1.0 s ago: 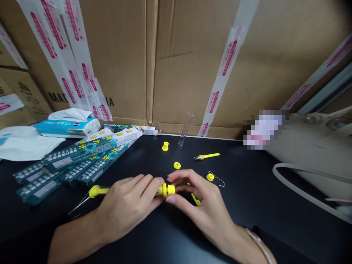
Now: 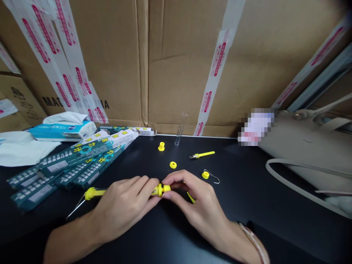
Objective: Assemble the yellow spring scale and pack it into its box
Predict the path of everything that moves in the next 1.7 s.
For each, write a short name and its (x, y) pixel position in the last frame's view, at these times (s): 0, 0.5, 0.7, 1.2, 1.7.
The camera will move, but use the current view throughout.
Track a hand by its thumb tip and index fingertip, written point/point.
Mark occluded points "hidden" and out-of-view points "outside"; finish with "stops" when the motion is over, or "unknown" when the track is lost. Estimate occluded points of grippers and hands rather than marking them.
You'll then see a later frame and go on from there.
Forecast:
yellow spring scale tube with hook: (125, 192) (125, 191) (124, 189) (129, 182) (129, 185)
small yellow screw cap: (167, 189) (168, 188) (171, 180) (168, 184) hidden
left hand: (159, 192)/(157, 188) (160, 190)/(156, 185) (158, 191)/(156, 179) (150, 179)/(160, 164) (152, 179)/(157, 166)
right hand: (164, 192)/(164, 187) (165, 191)/(165, 187) (172, 185)/(169, 177) (160, 194)/(161, 182) (163, 183)/(160, 186)

